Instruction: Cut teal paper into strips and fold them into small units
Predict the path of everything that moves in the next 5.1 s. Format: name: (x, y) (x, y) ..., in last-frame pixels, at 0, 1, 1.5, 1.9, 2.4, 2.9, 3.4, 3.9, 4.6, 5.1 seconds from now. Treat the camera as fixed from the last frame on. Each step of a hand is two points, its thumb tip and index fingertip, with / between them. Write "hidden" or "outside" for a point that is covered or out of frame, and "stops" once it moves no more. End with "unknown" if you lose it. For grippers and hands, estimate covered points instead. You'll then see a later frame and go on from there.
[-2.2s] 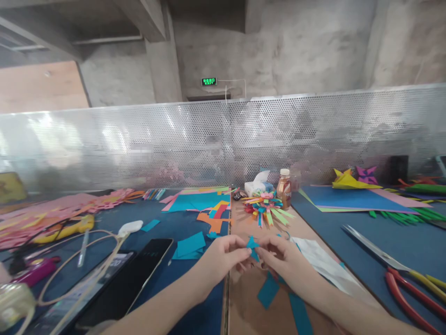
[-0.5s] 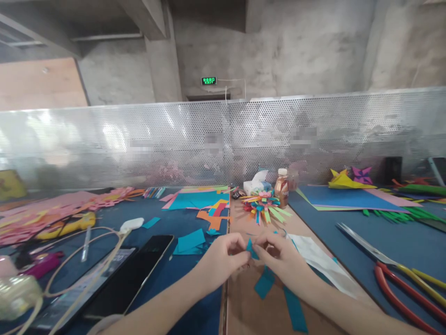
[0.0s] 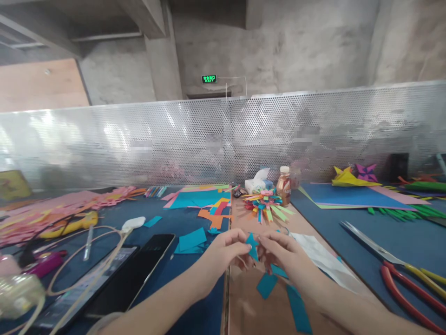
small folded teal paper piece: (252, 246) (254, 255) (255, 254) (254, 254) (253, 254) (252, 247) (254, 253) (257, 257) (253, 247) (253, 249)
left hand: (253, 246)/(247, 249) (254, 249)/(250, 255) (255, 250)/(253, 254) (255, 252)/(252, 253) (254, 252)/(252, 252) (252, 246)/(250, 250) (254, 250)/(251, 255) (260, 253)/(253, 257) (258, 247)/(253, 248) (256, 245)/(252, 249)
right hand: (258, 237)/(259, 252) (254, 243)/(257, 251) (254, 241)/(257, 249) (257, 239)/(260, 255) (254, 242)/(257, 254) (256, 240)/(262, 256) (257, 254)/(262, 265) (262, 259)/(263, 268) (258, 244)/(261, 254) (259, 248)/(257, 252)

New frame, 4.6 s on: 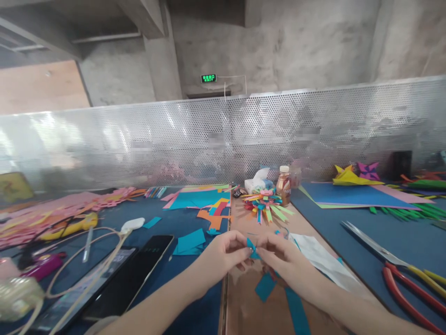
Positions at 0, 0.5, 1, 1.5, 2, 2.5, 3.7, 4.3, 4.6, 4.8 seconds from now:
small folded teal paper piece: (252, 248) (251, 251) (250, 251) (254, 244) (257, 253) (258, 256) (258, 256) (258, 253) stops
left hand: (256, 249)/(252, 250) (254, 247)/(250, 251) (252, 247)/(250, 245) (251, 246)/(247, 243) (252, 248)/(253, 250) (253, 252)/(254, 253) (250, 255)/(253, 254) (251, 254)/(253, 252) (251, 256)/(253, 252) (252, 258)/(254, 251)
right hand: (256, 246)/(259, 256) (258, 250)/(255, 254) (257, 249)/(251, 249) (251, 248)/(255, 246) (251, 252)/(254, 254) (254, 257)/(255, 257) (256, 260)/(254, 261) (258, 258)/(260, 263) (257, 257)/(260, 263) (256, 258)/(263, 265)

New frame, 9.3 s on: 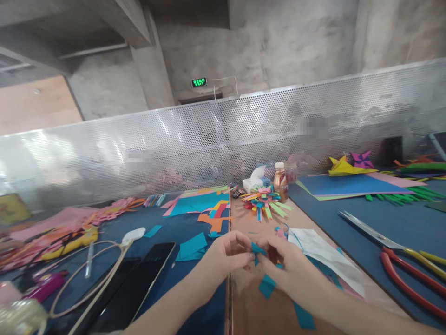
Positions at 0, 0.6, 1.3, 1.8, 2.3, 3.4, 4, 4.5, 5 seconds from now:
small folded teal paper piece: (256, 250) (256, 251) (258, 250) (257, 248) (255, 250) (255, 249) (253, 246) (253, 240) (254, 246)
left hand: (256, 256)/(252, 249) (252, 255)/(252, 249) (253, 252)/(253, 248) (254, 258)/(252, 242) (254, 255)/(251, 245) (252, 249)/(249, 243) (251, 246)/(251, 238) (250, 247)/(249, 232) (249, 249)/(251, 237)
right hand: (262, 254)/(258, 260) (260, 255)/(255, 260) (260, 255)/(258, 261) (254, 248)/(254, 259) (254, 249)/(251, 257) (257, 252)/(249, 253) (254, 248)/(248, 253) (253, 245)/(248, 242) (253, 244)/(251, 247)

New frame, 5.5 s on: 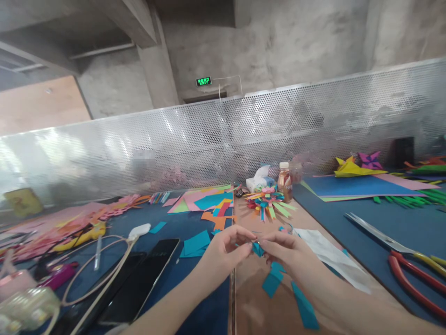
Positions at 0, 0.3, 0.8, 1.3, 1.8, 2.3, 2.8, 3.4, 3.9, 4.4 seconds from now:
left hand: (253, 246)/(255, 241) (262, 252)/(262, 252) (256, 243)/(253, 245) (252, 248)/(254, 246) (251, 251)/(255, 245) (250, 253)/(256, 244) (249, 254)/(257, 245) stops
right hand: (259, 241)/(259, 247) (261, 239)/(260, 246) (258, 249)/(261, 256) (259, 248)/(255, 246) (263, 250)/(256, 248) (263, 247)/(259, 251) (261, 247)/(258, 249) (260, 245)/(258, 251) (261, 246)/(259, 252) (262, 247)/(265, 256)

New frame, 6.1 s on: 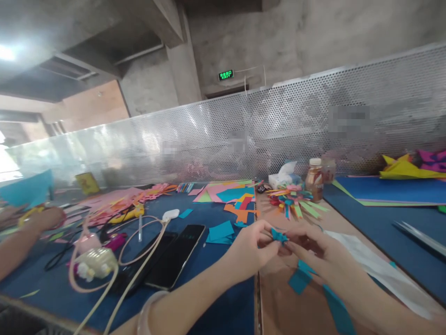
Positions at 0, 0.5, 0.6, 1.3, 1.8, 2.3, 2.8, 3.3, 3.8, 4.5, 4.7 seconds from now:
left hand: (284, 244)/(281, 239) (284, 247)/(285, 246) (285, 248)/(285, 247) (286, 251)/(290, 246) (288, 253)/(292, 247) (286, 254)/(292, 247) (284, 248)/(283, 248) (287, 244)/(283, 245) (289, 246)/(284, 246) (286, 249)/(288, 245) (287, 251)/(289, 246)
right hand: (288, 242)/(283, 238) (292, 240)/(286, 244) (292, 242)/(288, 248) (295, 248)/(290, 248) (298, 246)/(290, 247) (297, 247)/(292, 248) (292, 241)/(282, 241) (291, 239)/(287, 248) (291, 237)/(288, 247) (296, 246)/(290, 246) (296, 246)/(289, 245)

